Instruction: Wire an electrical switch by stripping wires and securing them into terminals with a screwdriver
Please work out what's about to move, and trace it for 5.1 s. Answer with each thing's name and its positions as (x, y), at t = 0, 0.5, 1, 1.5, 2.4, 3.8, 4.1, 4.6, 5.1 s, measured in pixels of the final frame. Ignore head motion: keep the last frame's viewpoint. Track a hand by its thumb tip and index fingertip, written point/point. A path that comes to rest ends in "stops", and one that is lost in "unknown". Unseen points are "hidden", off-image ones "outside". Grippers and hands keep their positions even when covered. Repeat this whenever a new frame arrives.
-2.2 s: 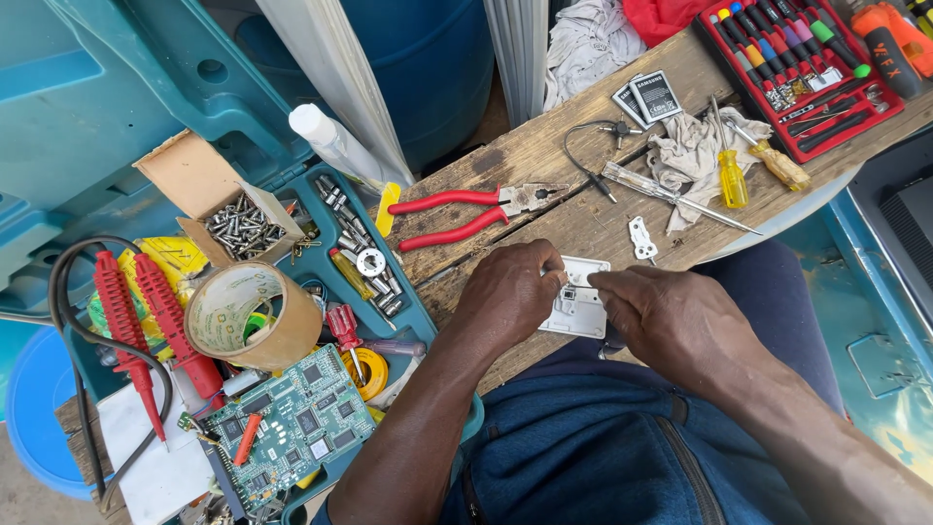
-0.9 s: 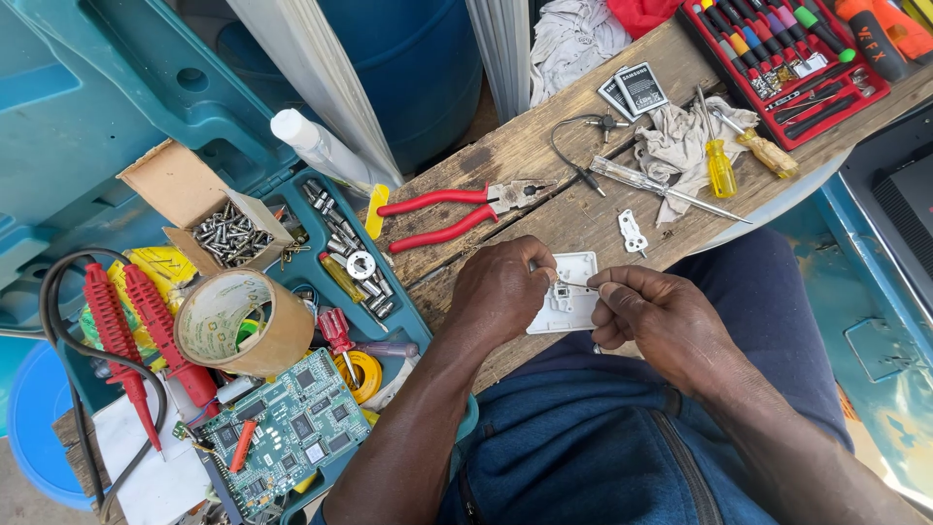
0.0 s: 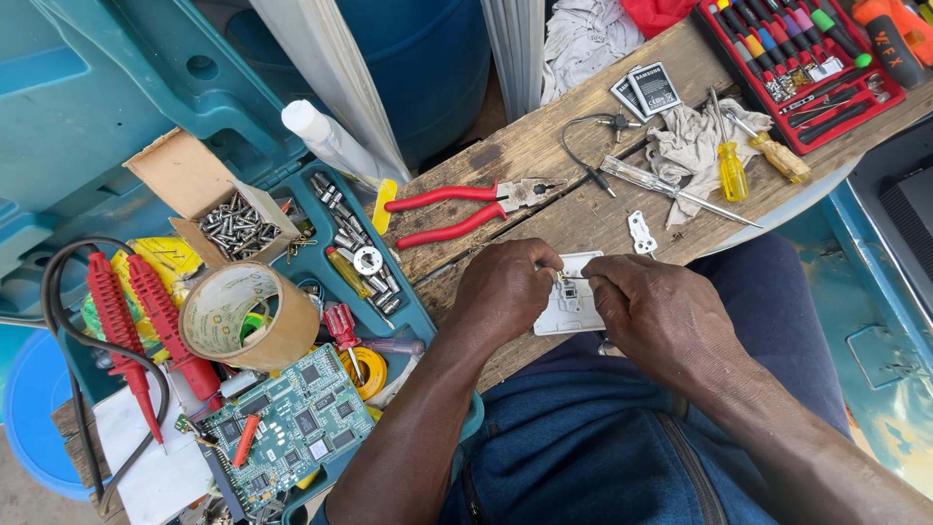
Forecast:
white square switch plate: (569, 293) (570, 291) (572, 296) (579, 298) (577, 299) (566, 275) stops
right hand: (595, 275)/(584, 270) (585, 283)/(605, 296) (588, 320)/(603, 319) (575, 259)/(558, 252) (577, 295)/(568, 279) (630, 262)/(620, 246) (629, 265)/(621, 251) (634, 264)/(626, 251) (628, 269)/(622, 257)

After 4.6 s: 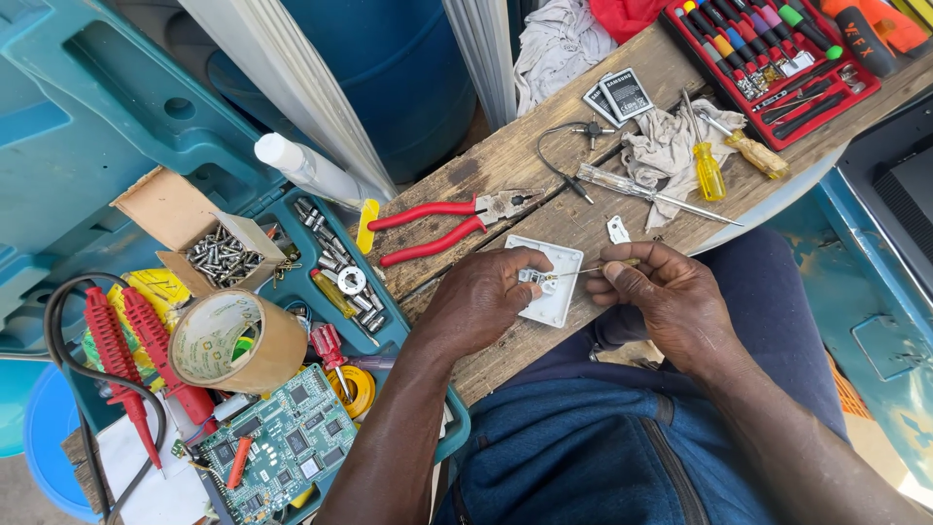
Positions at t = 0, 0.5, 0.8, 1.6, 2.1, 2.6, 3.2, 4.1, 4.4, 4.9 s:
small thin yellow screwdriver: (604, 268) (600, 273) (586, 278) (572, 278) (574, 280) (565, 278) (568, 277) (606, 270) (593, 276) (631, 243)
left hand: (530, 292)/(551, 273) (530, 292)/(551, 274) (536, 288)/(556, 270) (539, 285)/(555, 264) (541, 286)/(558, 264) (538, 284)/(558, 263) (537, 284)/(557, 264) (534, 290)/(550, 266) (535, 294)/(550, 266) (534, 239)/(548, 228)
right hand: (607, 269)/(600, 257) (601, 274)/(596, 262) (595, 273)/(584, 264) (578, 285)/(582, 277) (587, 281)/(585, 271) (582, 288)/(587, 286) (582, 278)/(576, 272) (603, 269)/(591, 261) (593, 272)/(585, 262) (635, 252)/(630, 241)

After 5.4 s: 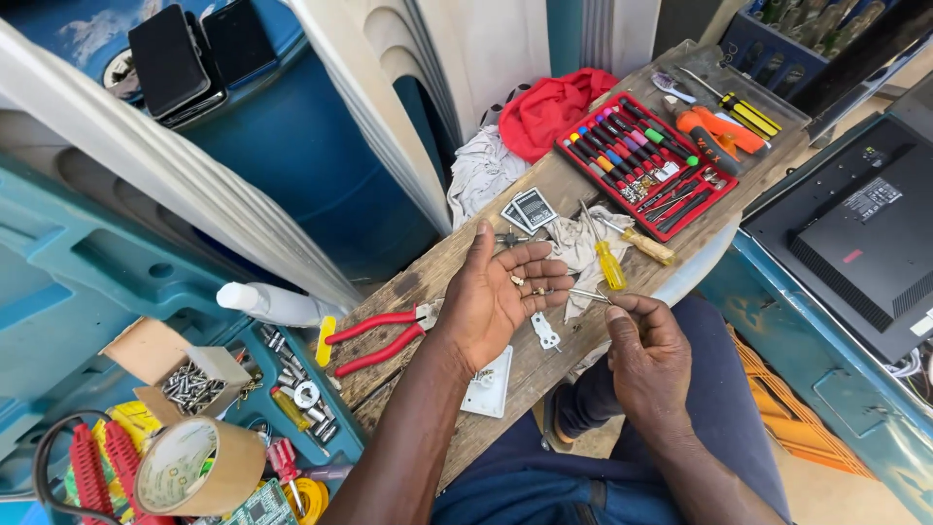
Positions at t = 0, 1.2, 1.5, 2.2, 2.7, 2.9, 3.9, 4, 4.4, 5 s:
small thin yellow screwdriver: (601, 299) (561, 330) (525, 368) (517, 377) (526, 377) (541, 359) (516, 343) stops
long clear-handled tester screwdriver: (574, 292) (574, 292) (574, 292) (574, 292) (574, 292) (574, 292) (560, 281) (592, 285) (620, 350) (582, 374)
left hand: (478, 223)/(547, 247) (446, 332)/(453, 320) (491, 405)/(457, 375) (484, 401)/(470, 373) (481, 399)/(474, 383) (485, 398)/(473, 383) (478, 405)/(466, 376) (478, 404)/(467, 374) (470, 397)/(472, 367) (466, 398)/(471, 370)
right hand: (617, 312)/(614, 302) (571, 338)/(564, 318) (528, 378)/(521, 359) (525, 386)/(519, 382) (536, 386)/(527, 373) (546, 366)/(540, 349) (560, 298)/(555, 275) (575, 301)/(575, 268) (620, 356)/(650, 329) (587, 381)/(612, 364)

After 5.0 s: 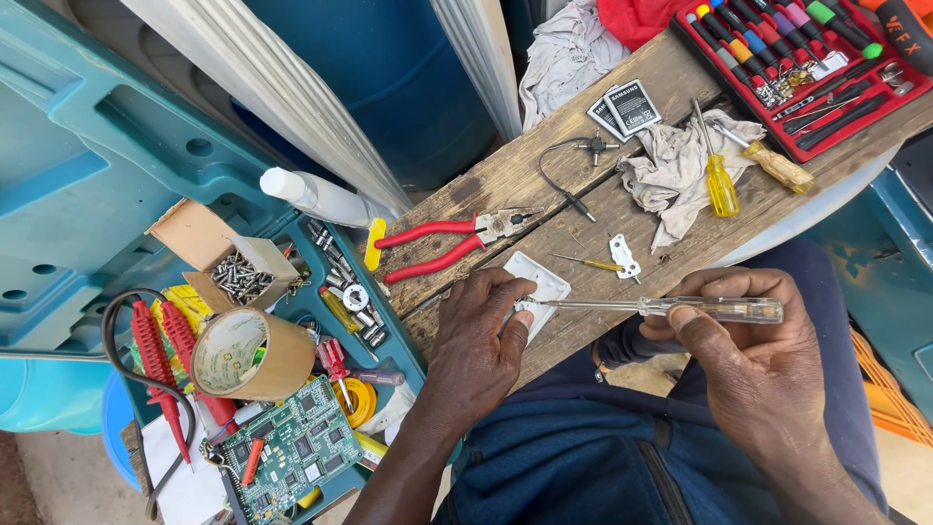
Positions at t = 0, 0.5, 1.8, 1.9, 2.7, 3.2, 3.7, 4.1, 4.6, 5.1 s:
long clear-handled tester screwdriver: (663, 306) (645, 327) (611, 344) (613, 346) (634, 293) (602, 267) (898, 64) (657, 223) (594, 267) (589, 251)
left hand: (525, 318)/(533, 288) (526, 333)/(539, 298) (528, 324)/(525, 286) (527, 322)/(525, 286) (510, 286)/(516, 274) (580, 326)/(578, 290) (483, 314)/(485, 269) (559, 358)/(507, 293) (489, 295)/(509, 286) (522, 309)/(528, 293)
right hand: (680, 316)/(717, 299) (660, 351)/(641, 302) (616, 356)/(603, 351) (614, 360)/(614, 343) (640, 327)/(619, 326) (587, 304)/(593, 326) (855, 98)/(855, 118) (637, 262)/(638, 249) (579, 290)/(578, 280) (577, 297)/(584, 278)

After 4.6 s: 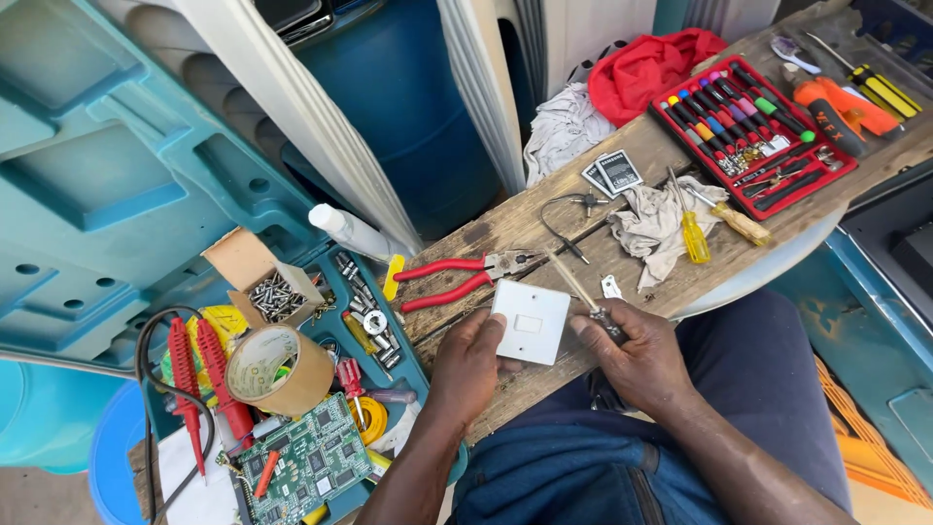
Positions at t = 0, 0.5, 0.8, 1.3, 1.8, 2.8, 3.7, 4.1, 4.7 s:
white square switch plate: (528, 322) (532, 325) (533, 331) (545, 336) (545, 319) (546, 323) (547, 322) (548, 323) (555, 322)
long clear-handled tester screwdriver: (586, 299) (587, 287) (585, 288) (596, 288) (572, 336) (588, 308) (585, 304) (590, 306) (574, 316)
left hand: (496, 319)/(513, 315) (525, 334)/(529, 322) (518, 331)/(525, 318) (556, 348)/(537, 329) (503, 316)/(513, 287) (534, 320)/(538, 300) (539, 316)/(546, 307) (539, 317)/(548, 303) (537, 326)/(546, 322)
right hand: (573, 317)/(573, 309) (571, 326)/(577, 310) (567, 329)/(573, 295) (575, 332)/(577, 304) (560, 356)/(570, 349) (570, 328)/(565, 319) (578, 333)/(571, 322) (577, 328)/(569, 318) (566, 332)/(573, 319)

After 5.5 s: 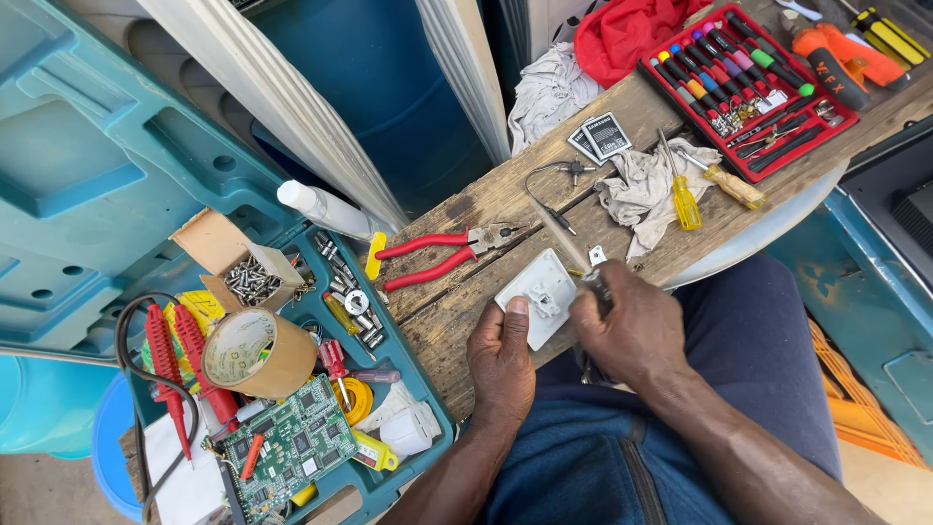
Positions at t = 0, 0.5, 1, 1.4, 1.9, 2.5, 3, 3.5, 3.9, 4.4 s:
white square switch plate: (539, 299) (541, 300) (542, 300) (540, 315) (543, 315) (542, 304) (541, 288) (552, 289) (557, 290) (564, 292)
long clear-handled tester screwdriver: (577, 260) (620, 207) (591, 210) (607, 230) stops
red-handled pliers: (461, 246) (461, 246) (461, 246) (461, 244) (527, 218) (631, 376) (586, 384) (592, 382) (597, 380) (601, 378)
left hand: (515, 302)/(529, 287) (517, 298)/(528, 288) (516, 301)/(522, 280) (508, 301)/(525, 293) (516, 303)/(525, 300) (520, 306)/(522, 293) (518, 293)/(522, 280) (529, 297)/(534, 286) (532, 301)/(538, 287) (538, 302)/(545, 289)
right hand: (583, 295)/(594, 285) (637, 236)/(648, 209) (602, 240)/(601, 228) (502, 247)/(492, 223) (543, 232)/(546, 186) (649, 329)/(597, 334) (572, 388)/(554, 384) (587, 406)/(569, 383) (595, 394)/(564, 369) (593, 380)/(575, 389)

